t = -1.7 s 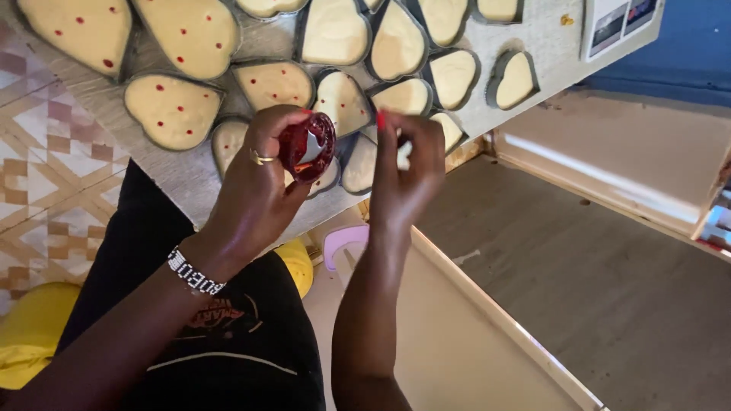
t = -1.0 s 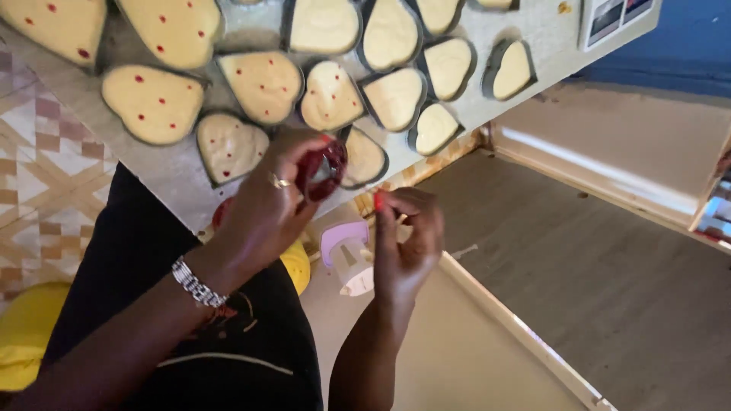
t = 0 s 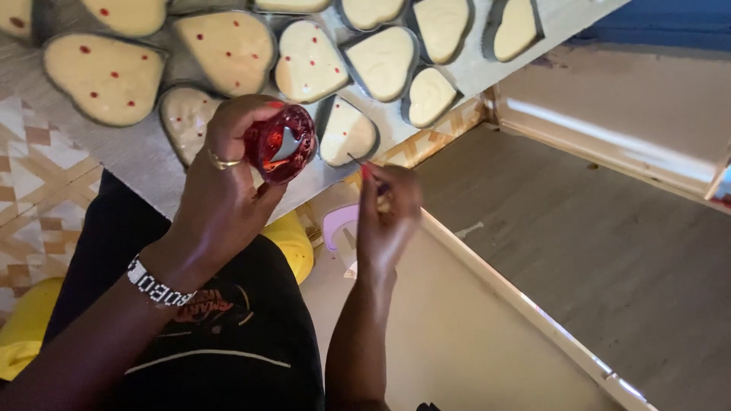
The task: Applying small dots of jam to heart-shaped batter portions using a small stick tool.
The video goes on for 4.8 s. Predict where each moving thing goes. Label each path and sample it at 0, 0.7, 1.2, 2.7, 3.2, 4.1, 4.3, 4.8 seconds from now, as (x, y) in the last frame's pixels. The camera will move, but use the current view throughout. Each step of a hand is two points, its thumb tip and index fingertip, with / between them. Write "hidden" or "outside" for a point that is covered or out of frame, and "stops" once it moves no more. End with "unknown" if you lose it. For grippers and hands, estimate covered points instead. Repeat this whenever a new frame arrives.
small jar of red jam: (281, 143) (309, 156) (365, 130) (319, 21) (433, 86) (395, 97) (385, 109) (498, 148)
thin small stick: (355, 160) (377, 144) hidden (402, 61) (469, 84) (477, 114) (478, 120) (485, 142)
left hand: (284, 179)/(275, 110) (311, 189)/(307, 125) (371, 166)/(366, 99) (335, 75)/outside (428, 116)/(440, 47) (427, 108)/(395, 47) (424, 131)/(373, 70) (531, 188)/(512, 94)
right hand: (367, 171)/(366, 168) (391, 156)/(393, 151) (428, 149)/(430, 154) (416, 75)/(412, 72) (487, 94)/(487, 88) (526, 120)/(524, 125) (503, 117)/(501, 117) (516, 133)/(500, 132)

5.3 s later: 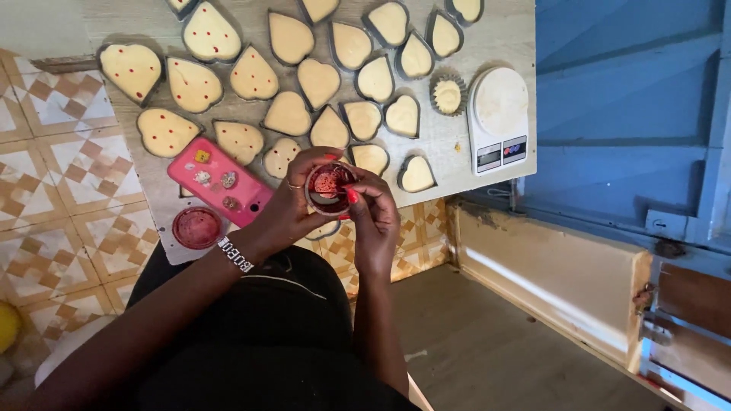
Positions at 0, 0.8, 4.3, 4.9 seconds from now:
small jar of red jam: (331, 188) (367, 199) (398, 264) (298, 298)
thin small stick: (339, 191) (372, 204) (401, 267) hidden
phone in pink case: (219, 182) (233, 192) hidden hidden
left hand: (348, 217)/(330, 159) (234, 203)/(251, 173) (176, 355)/(95, 354) (321, 326)/(302, 260)
right hand: (353, 190)/(350, 188) (390, 208)/(387, 208) (415, 267)/(413, 265) (315, 302)/(309, 302)

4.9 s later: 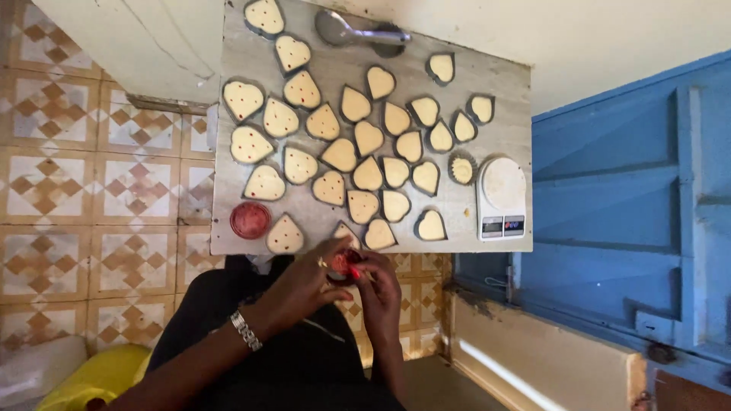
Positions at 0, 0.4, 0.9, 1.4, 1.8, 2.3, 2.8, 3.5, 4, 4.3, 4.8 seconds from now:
small jar of red jam: (344, 266) (326, 249) (360, 223) (335, 211) (327, 269) (347, 275) (342, 264) (347, 253) (351, 251) (351, 252) (346, 246)
thin small stick: hidden hidden hidden (389, 234) (370, 237) (371, 236) (395, 235) (403, 228) (399, 216) (388, 222) (407, 235)
left hand: (354, 299)/(354, 237) (328, 275)/(336, 226) (361, 256)/(371, 206) (346, 238)/(332, 196) (331, 292)/(334, 253) (349, 297)/(359, 259) (346, 287)/(351, 250) (350, 274)/(354, 237) (351, 274)/(357, 235) (352, 273)/(357, 234) (347, 267)/(351, 226)
right hand: (358, 271)/(354, 268) (321, 251)/(325, 246) (371, 228)/(375, 228) (399, 235)/(400, 234) (381, 239)/(381, 238) (380, 238)/(381, 236) (402, 240)/(404, 238) (406, 231)/(409, 231) (403, 220)/(405, 220) (394, 223)/(396, 224) (408, 235)/(413, 237)

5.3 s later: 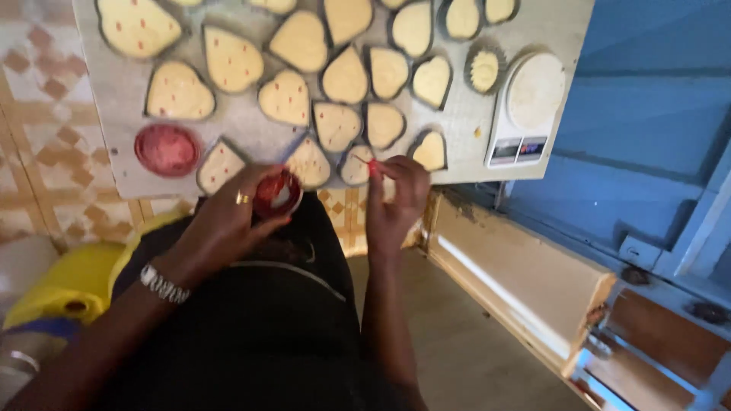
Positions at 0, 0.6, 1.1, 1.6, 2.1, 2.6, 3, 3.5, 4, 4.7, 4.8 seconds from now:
small jar of red jam: (278, 193) (357, 160) (332, 141) (317, 138) (376, 134) (338, 116) (340, 123) (334, 122) (333, 131) (356, 125) (334, 111)
thin small stick: (362, 160) (382, 134) (398, 114) (398, 120) (399, 150) (406, 123) (413, 101) (395, 114) (411, 130) (383, 128) (389, 104)
left hand: (288, 221)/(282, 166) (364, 191)/(364, 132) (345, 173)/(332, 115) (331, 169)/(315, 110) (385, 160)/(380, 108) (355, 145)/(338, 81) (349, 151)/(339, 89) (346, 149)/(333, 89) (346, 154)/(331, 95) (368, 150)/(356, 95) (350, 137)/(329, 78)
right hand: (369, 163)/(372, 163) (416, 166)/(419, 166) (407, 116)/(411, 119) (407, 125)/(409, 125) (407, 152)/(411, 150) (413, 127)/(418, 126) (421, 111)/(424, 115) (401, 121)/(404, 121) (416, 132)/(421, 133) (396, 129)/(398, 128) (394, 110)/(397, 108)

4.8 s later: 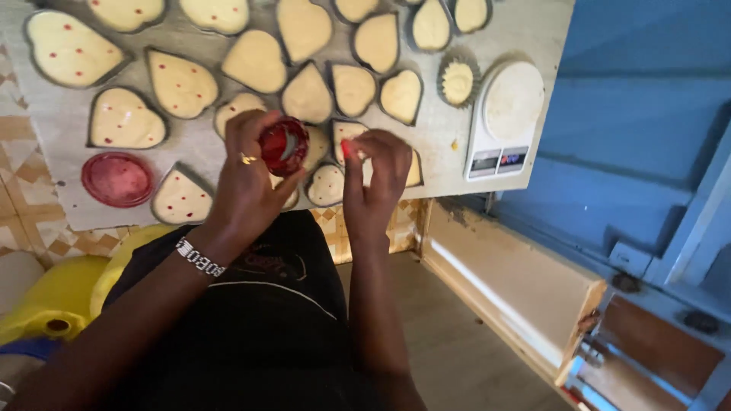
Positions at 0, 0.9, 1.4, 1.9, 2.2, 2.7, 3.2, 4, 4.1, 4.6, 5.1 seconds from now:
small jar of red jam: (283, 146) (175, 121) (186, 122) (242, 132) (228, 132) (188, 193) (162, 201) (179, 186) (190, 157) (262, 111) (231, 142)
thin small stick: (339, 139) (292, 61) (272, 91) (249, 129) (283, 95) (265, 79) (249, 66) (281, 70) (285, 71) (309, 74) (301, 46)
left hand: (304, 171)/(274, 113) (213, 150)/(138, 79) (224, 153)/(160, 85) (268, 158)/(222, 87) (268, 146)/(189, 101) (232, 197)/(151, 179) (210, 205)/(122, 186) (218, 187)/(139, 158) (232, 170)/(154, 132) (295, 131)/(227, 72) (266, 155)/(196, 112)
right hand: (345, 146)/(348, 144) (306, 70)/(309, 69) (328, 101)/(328, 101) (263, 128)/(263, 120) (297, 90)/(295, 86) (222, 65)/(231, 61) (258, 62)/(256, 60) (252, 45)/(250, 42) (273, 81)/(272, 78) (323, 69)/(317, 65) (308, 38)/(308, 36)

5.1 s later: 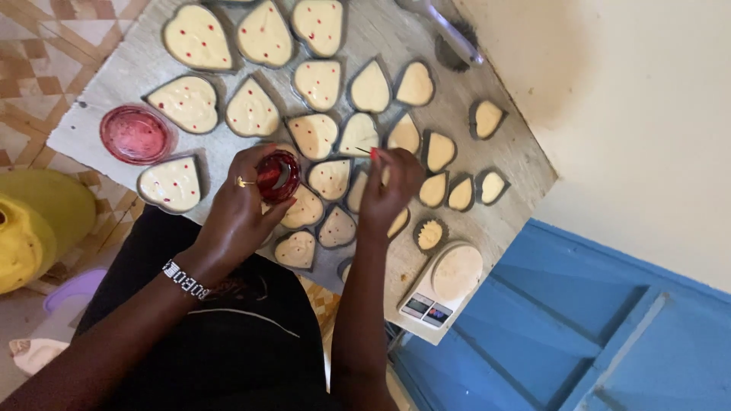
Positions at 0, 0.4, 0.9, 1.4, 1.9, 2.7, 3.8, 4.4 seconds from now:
small jar of red jam: (278, 176) (278, 174) (273, 180) (327, 187) (361, 219) (318, 221) (346, 237) (378, 262)
thin small stick: (364, 151) (377, 129) (371, 127) hidden hidden (382, 211) (409, 237) (423, 261)
left hand: (293, 199)/(272, 142) (295, 204)/(273, 145) (291, 206)/(269, 150) (337, 217)/(334, 163) (363, 242)/(367, 193) (328, 242)/(318, 192) (353, 262)/(354, 209) (381, 283)/(389, 238)
right hand: (373, 150)/(374, 149) (390, 134)/(388, 132) (382, 131)/(383, 129) (406, 208)/(406, 205) (420, 234)/(420, 231) (391, 213)/(394, 215) (414, 241)/(417, 241) (427, 265)/(430, 267)

